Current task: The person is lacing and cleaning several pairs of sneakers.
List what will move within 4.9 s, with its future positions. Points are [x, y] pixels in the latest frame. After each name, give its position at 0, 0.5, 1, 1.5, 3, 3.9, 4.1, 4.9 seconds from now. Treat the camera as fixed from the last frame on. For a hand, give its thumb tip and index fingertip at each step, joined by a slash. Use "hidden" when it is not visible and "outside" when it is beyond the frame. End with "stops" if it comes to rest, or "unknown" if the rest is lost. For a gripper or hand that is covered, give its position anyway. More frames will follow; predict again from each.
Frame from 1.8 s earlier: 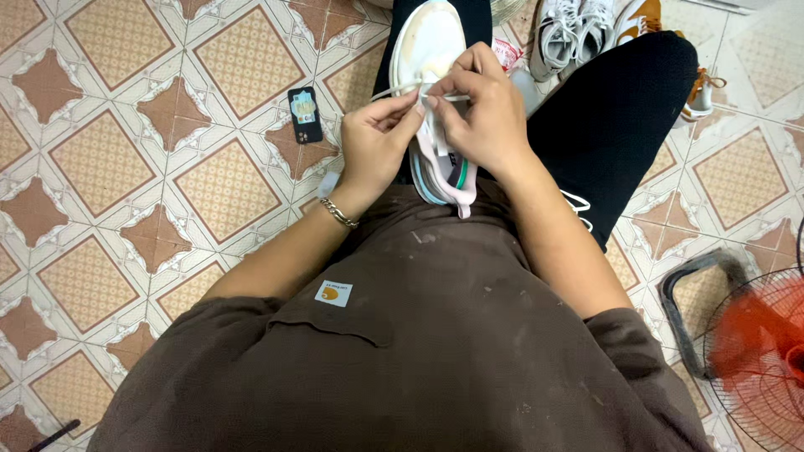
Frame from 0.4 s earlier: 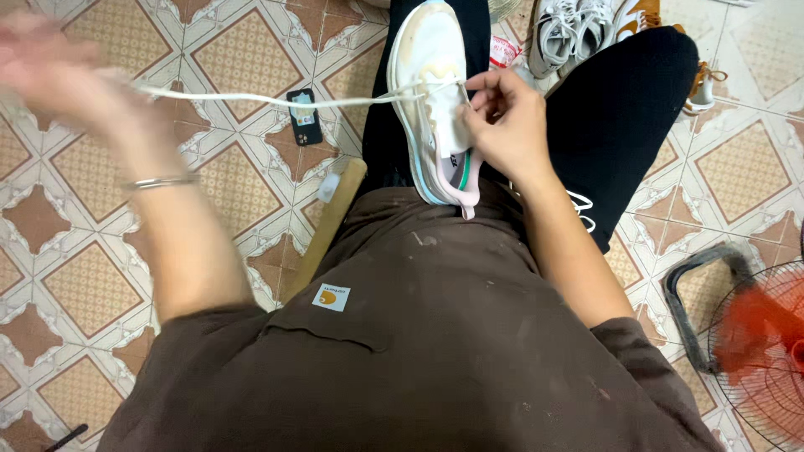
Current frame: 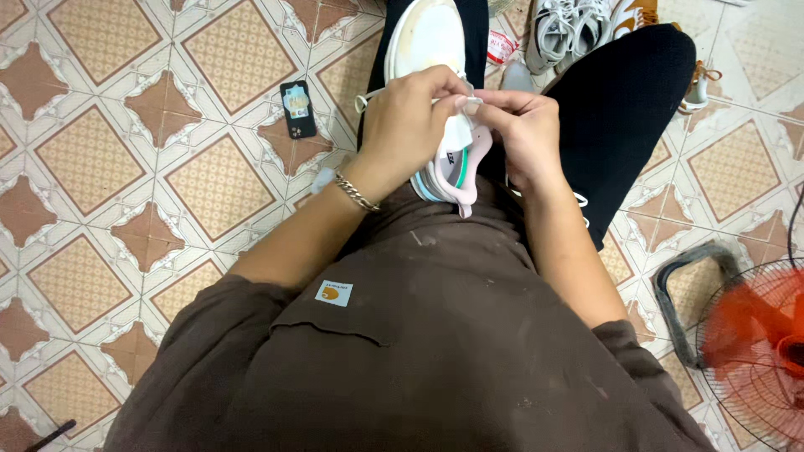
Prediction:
white shoelace: [462, 99] [463, 100] [457, 101] [461, 99] [555, 121] [446, 89] [450, 97] [427, 85]
left hand: [457, 99]/[463, 98] [455, 103]/[452, 107] [451, 105]/[447, 106] [456, 104]/[454, 104] [445, 142]/[442, 143] [467, 174]/[462, 164] [463, 169]/[460, 167] [467, 180]/[439, 183]
right hand: [464, 108]/[470, 95] [463, 110]/[467, 97] [465, 110]/[466, 97] [468, 103]/[467, 100] [786, 131]/[787, 143] [472, 115]/[477, 120] [460, 112]/[467, 119] [458, 122]/[458, 122]

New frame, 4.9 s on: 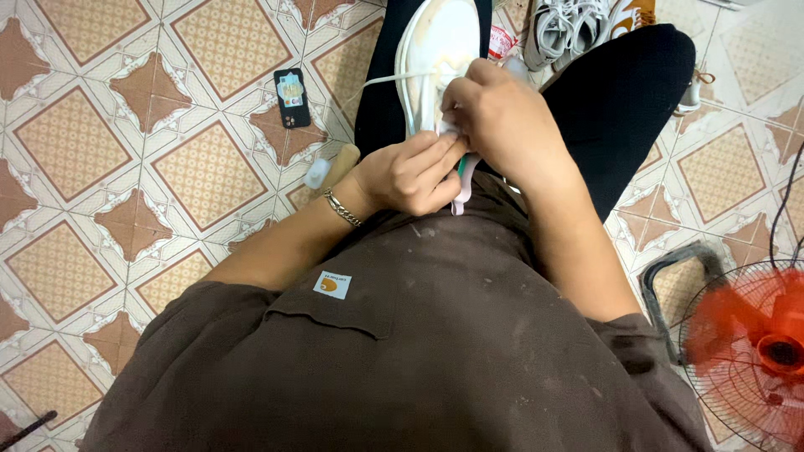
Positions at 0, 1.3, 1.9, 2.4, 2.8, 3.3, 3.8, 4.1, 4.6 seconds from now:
white shoelace: [430, 75] [429, 76] [435, 76] [435, 91] [433, 97] [364, 80] [290, 94] [342, 93] [446, 84]
left hand: [469, 173]/[439, 175] [458, 172]/[430, 180] [461, 164]/[464, 159] [428, 132]/[428, 116] [421, 116]/[427, 116] [180, 7]/[201, 11] outside outside [424, 125]/[426, 122]
right hand: [459, 114]/[459, 114] [451, 117]/[455, 118] [467, 92]/[464, 97] [449, 118]/[467, 95] [448, 115]/[461, 79] [471, 124]/[507, 64] [474, 132]/[477, 80] [469, 120]/[461, 101] [465, 118]/[461, 108]

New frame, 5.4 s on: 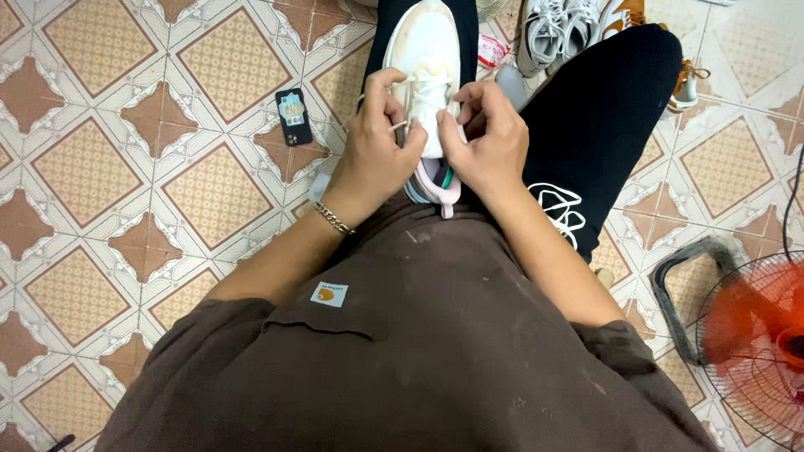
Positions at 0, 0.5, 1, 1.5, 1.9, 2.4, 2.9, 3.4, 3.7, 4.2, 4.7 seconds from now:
white shoelace: [425, 95] [410, 122] [309, 138] [304, 136] [414, 116] [430, 110] [434, 109] [441, 119] [487, 129] [534, 139] [434, 105]
left hand: [414, 124]/[405, 98] [391, 112]/[374, 154] outside/[7, 239] [108, 172]/[71, 184] [421, 155]/[420, 149] [448, 147]/[441, 149] [449, 140]/[444, 144] [457, 146]/[448, 136] [434, 142]/[426, 117] [417, 138]/[429, 102] [418, 119]/[399, 123]
right hand: [444, 114]/[458, 104] [456, 136]/[465, 117] [461, 147]/[467, 134] [440, 157]/[444, 151] [447, 158]/[442, 156] [467, 148]/[465, 140] [456, 152]/[459, 136] [470, 134]/[469, 137] [594, 108]/[579, 106] [768, 128]/[738, 136] [495, 123]/[497, 109]

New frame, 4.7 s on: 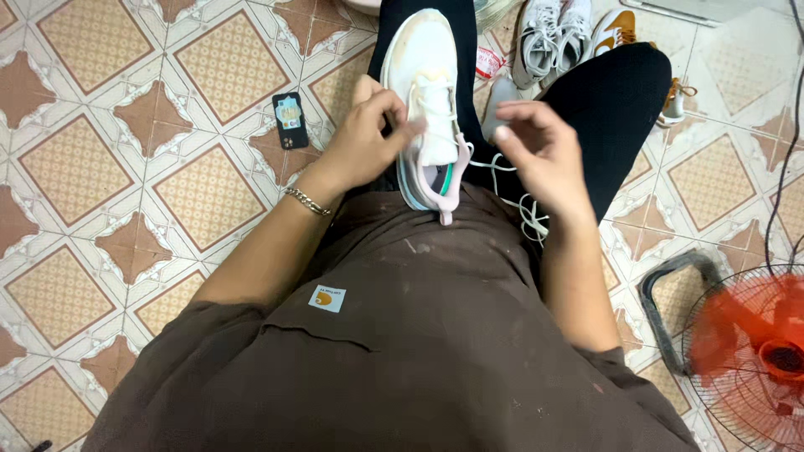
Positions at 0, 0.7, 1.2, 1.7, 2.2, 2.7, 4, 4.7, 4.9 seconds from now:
white shoelace: [437, 110] [360, 95] [407, 100] [431, 102] [450, 104] [449, 109] [544, 124] [465, 115] [461, 108]
left hand: [422, 124]/[402, 128] [275, 119]/[297, 119] unknown
right hand: [496, 131]/[499, 117] [454, 103]/[463, 94] [453, 103]/[461, 96] [455, 105]/[461, 98] [460, 108]/[459, 103] [455, 107]/[457, 105] [791, 186]/[798, 200] [531, 103]/[538, 79] [455, 112]/[461, 96]

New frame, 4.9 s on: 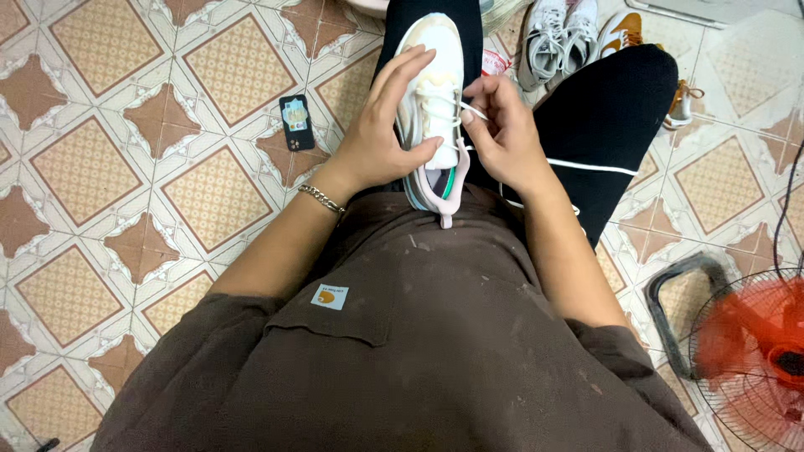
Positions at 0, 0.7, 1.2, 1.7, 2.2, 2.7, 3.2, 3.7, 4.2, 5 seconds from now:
white shoelace: [470, 108] [491, 111] [475, 110] [457, 108] [439, 106] [433, 106] [307, 101] [321, 112] [456, 116] [447, 108]
left hand: [437, 137]/[432, 57] [430, 139]/[427, 78] [434, 139]/[426, 118] [427, 137]/[429, 118] [422, 136]/[427, 115] [408, 97]/[404, 99] [5, 74]/[9, 85] [35, 68]/[47, 75] [460, 133]/[469, 126] [431, 124]/[430, 128]
right hand: [463, 113]/[469, 96] [535, 121]/[526, 140] unknown

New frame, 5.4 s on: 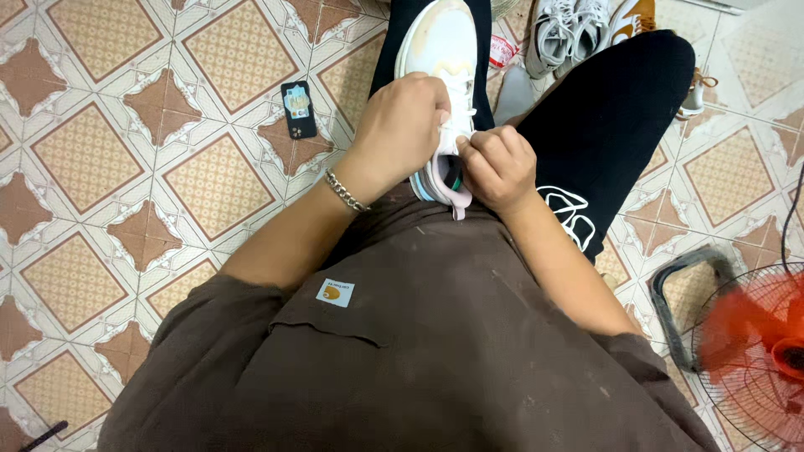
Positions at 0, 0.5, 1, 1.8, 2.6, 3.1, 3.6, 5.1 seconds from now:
white sneaker with pink heel: [440, 100] [443, 99] [430, 100] [423, 101] [422, 101] [423, 100] [430, 103] [429, 105]
white shoelace: [455, 103] [457, 104] [449, 110] [441, 116] [440, 118] [451, 112] [455, 120] [552, 132]
left hand: [439, 114]/[441, 118] [456, 119]/[456, 111] [445, 115]/[441, 120] [421, 121]/[426, 116] [428, 119]/[425, 127] [457, 72]/[465, 70] [458, 118]/[461, 121] [419, 136]/[433, 75]
right hand: [465, 145]/[463, 143] [462, 141]/[462, 145] [445, 140]/[446, 149] [437, 147]/[435, 151] [432, 147]/[436, 156] [452, 144]/[453, 112] [473, 128]/[468, 122] [795, 152]/outside

